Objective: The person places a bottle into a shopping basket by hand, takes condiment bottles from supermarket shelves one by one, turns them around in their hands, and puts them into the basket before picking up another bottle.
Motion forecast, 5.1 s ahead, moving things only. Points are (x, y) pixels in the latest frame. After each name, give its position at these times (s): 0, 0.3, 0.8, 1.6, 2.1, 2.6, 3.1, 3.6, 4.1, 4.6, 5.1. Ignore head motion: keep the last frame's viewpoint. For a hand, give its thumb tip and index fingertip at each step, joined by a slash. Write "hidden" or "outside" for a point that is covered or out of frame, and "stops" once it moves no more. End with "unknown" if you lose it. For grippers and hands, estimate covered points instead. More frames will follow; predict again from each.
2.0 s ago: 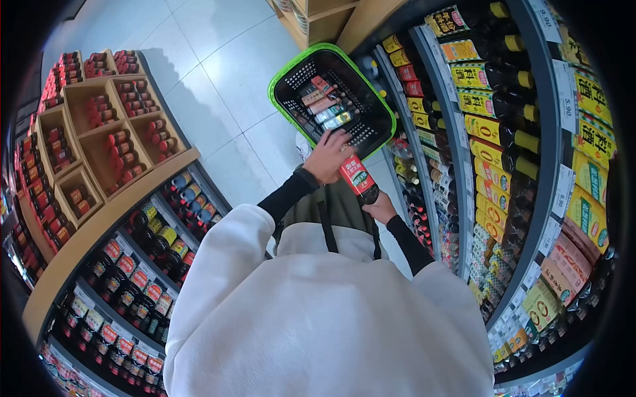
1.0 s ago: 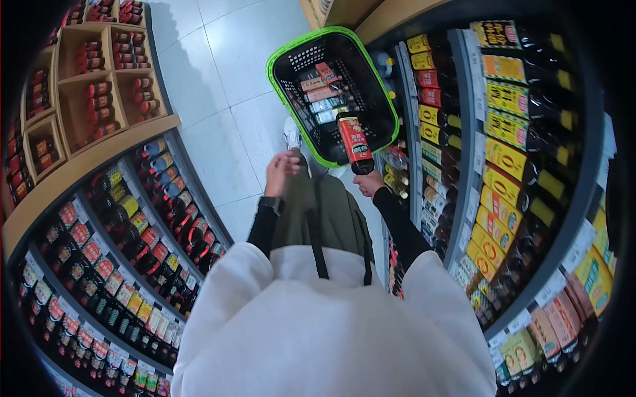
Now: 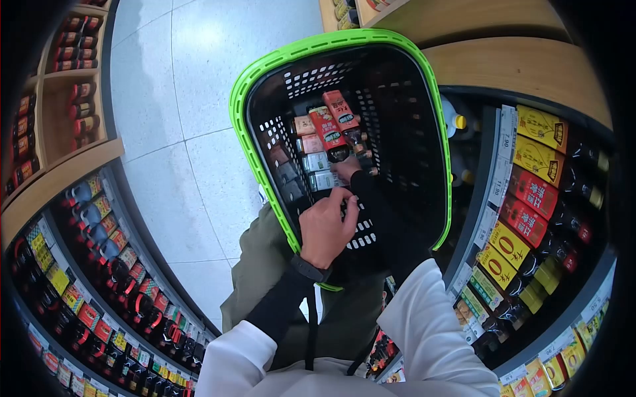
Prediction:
dark bottle with orange-red label: (329, 133) (326, 127) (323, 120) (326, 120) (326, 120) (326, 120) (326, 120) (326, 120) (326, 120) hidden hidden
left hand: (352, 198)/(348, 198) (356, 194)/(353, 196) (355, 197)/(352, 197) (370, 212)/(364, 213) (360, 229)/(349, 239) outside outside (257, 385)/(240, 379) outside/(332, 396) outside outside/(350, 393)
right hand: (329, 167)/(334, 166) (327, 161)/(333, 159) (322, 150)/(327, 150) (334, 159)/(342, 150) (350, 204)/(359, 194) (374, 385)/(367, 383) outside outside outside outside outside

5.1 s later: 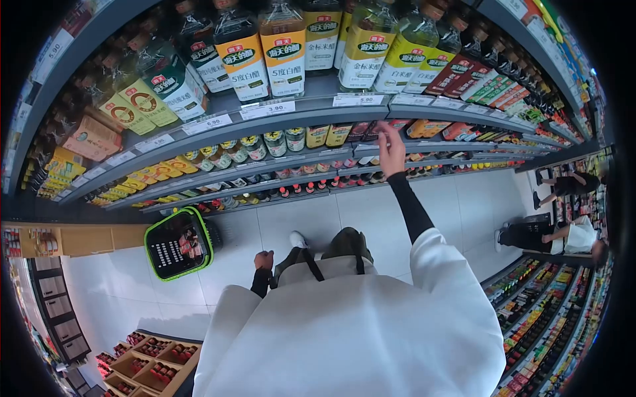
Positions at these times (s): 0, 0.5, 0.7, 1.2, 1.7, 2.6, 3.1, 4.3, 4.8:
dark vinegar bottle with maroon label: (359, 130) (359, 130) (359, 130) (363, 133) (368, 135) (377, 157) (385, 180) (354, 191) (363, 202)
left hand: (272, 251)/(269, 256) (301, 215)/(303, 224) (329, 189)/(331, 197) (356, 152)/(357, 151) (346, 135)/(365, 142) (357, 151)/(372, 152) (347, 185)/(366, 190) (354, 236)/(366, 219) (328, 208)/(383, 215)
right hand: (383, 133)/(381, 127) (364, 118)/(367, 109) (364, 115)/(368, 106) (363, 121)/(370, 112) (362, 130)/(372, 125) (379, 168)/(381, 161) (414, 137)/(412, 156) (375, 121)/(345, 139) (378, 124)/(377, 147)

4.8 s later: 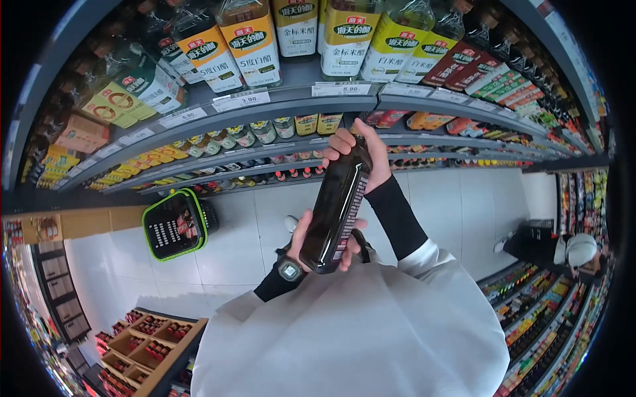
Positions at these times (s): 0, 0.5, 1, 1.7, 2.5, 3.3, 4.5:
dark vinegar bottle with maroon label: (338, 203) (385, 199) (354, 206) (355, 208) (355, 202) (359, 207) (358, 209)
left hand: (299, 208)/(360, 219) (371, 217)/(405, 210) (328, 205)/(374, 220) (335, 208)/(377, 218) (342, 201)/(377, 214) (341, 210)/(380, 218) (338, 214)/(379, 221)
right hand: (358, 118)/(356, 144) (389, 120)/(382, 139) (360, 131)/(351, 148) stops

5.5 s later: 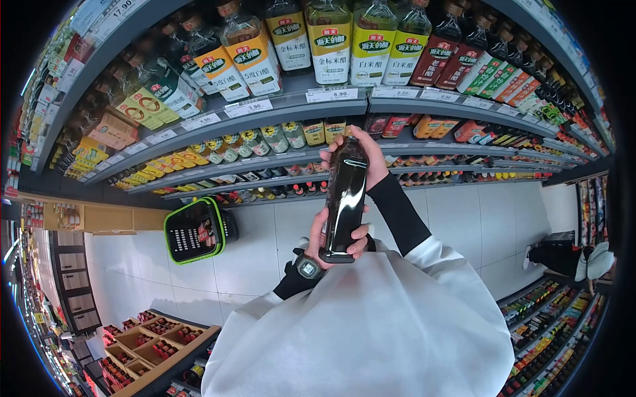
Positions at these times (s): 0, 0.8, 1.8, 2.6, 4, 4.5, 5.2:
dark vinegar bottle with maroon label: (345, 198) (349, 202) (347, 207) (344, 206) (341, 165) stops
left hand: (322, 207)/(369, 209) (338, 208)/(362, 212) (329, 204)/(362, 218) (323, 201)/(362, 215) (320, 161)/(359, 176) stops
right hand: (357, 126)/(344, 143) (348, 132)/(342, 156) (342, 136)/(338, 158) (339, 128)/(331, 153) (335, 94)/(328, 115) stops

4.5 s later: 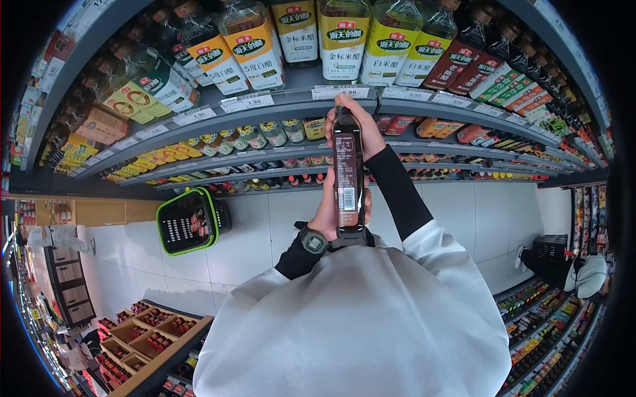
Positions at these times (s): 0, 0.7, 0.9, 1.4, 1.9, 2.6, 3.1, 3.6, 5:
left hand: (324, 166)/(366, 183) (326, 167)/(367, 184) (326, 167)/(368, 182) (326, 167)/(367, 183) (327, 167)/(367, 183) (329, 168)/(368, 184) (329, 168)/(370, 182) (329, 167)/(369, 182) (332, 153)/(377, 176)

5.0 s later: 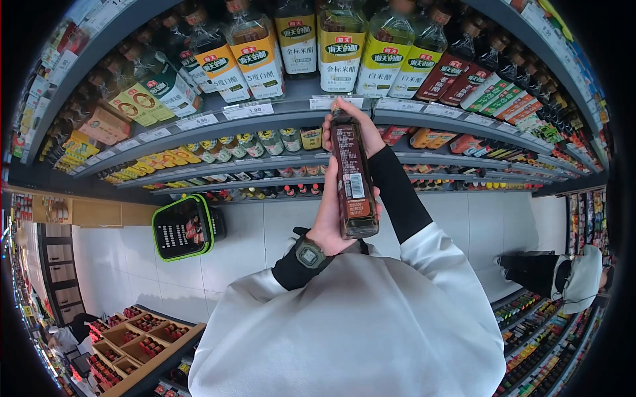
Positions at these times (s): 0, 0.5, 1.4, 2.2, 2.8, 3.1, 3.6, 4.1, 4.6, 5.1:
dark vinegar bottle with maroon label: (353, 173) (327, 216) (336, 218) (330, 220) (343, 206) (336, 204) (276, 229) (230, 228) (199, 229) (149, 247)
left hand: (328, 159)/(370, 181) (300, 202)/(347, 224) (316, 202)/(356, 225) (309, 213)/(353, 228) (329, 193)/(358, 214) (324, 190)/(349, 211) (262, 224)/(290, 234) (219, 239)/(252, 231) (206, 243)/(209, 235) (151, 267)/(150, 251)
right hand: (344, 97)/(334, 113) (325, 136)/(309, 163) (338, 143)/(324, 164) (339, 144)/(326, 164) (355, 138)/(340, 157) (348, 143)/(333, 160) (276, 169)/(281, 180) (224, 173)/(216, 185) (189, 191)/(194, 198) (143, 221)/(146, 223)

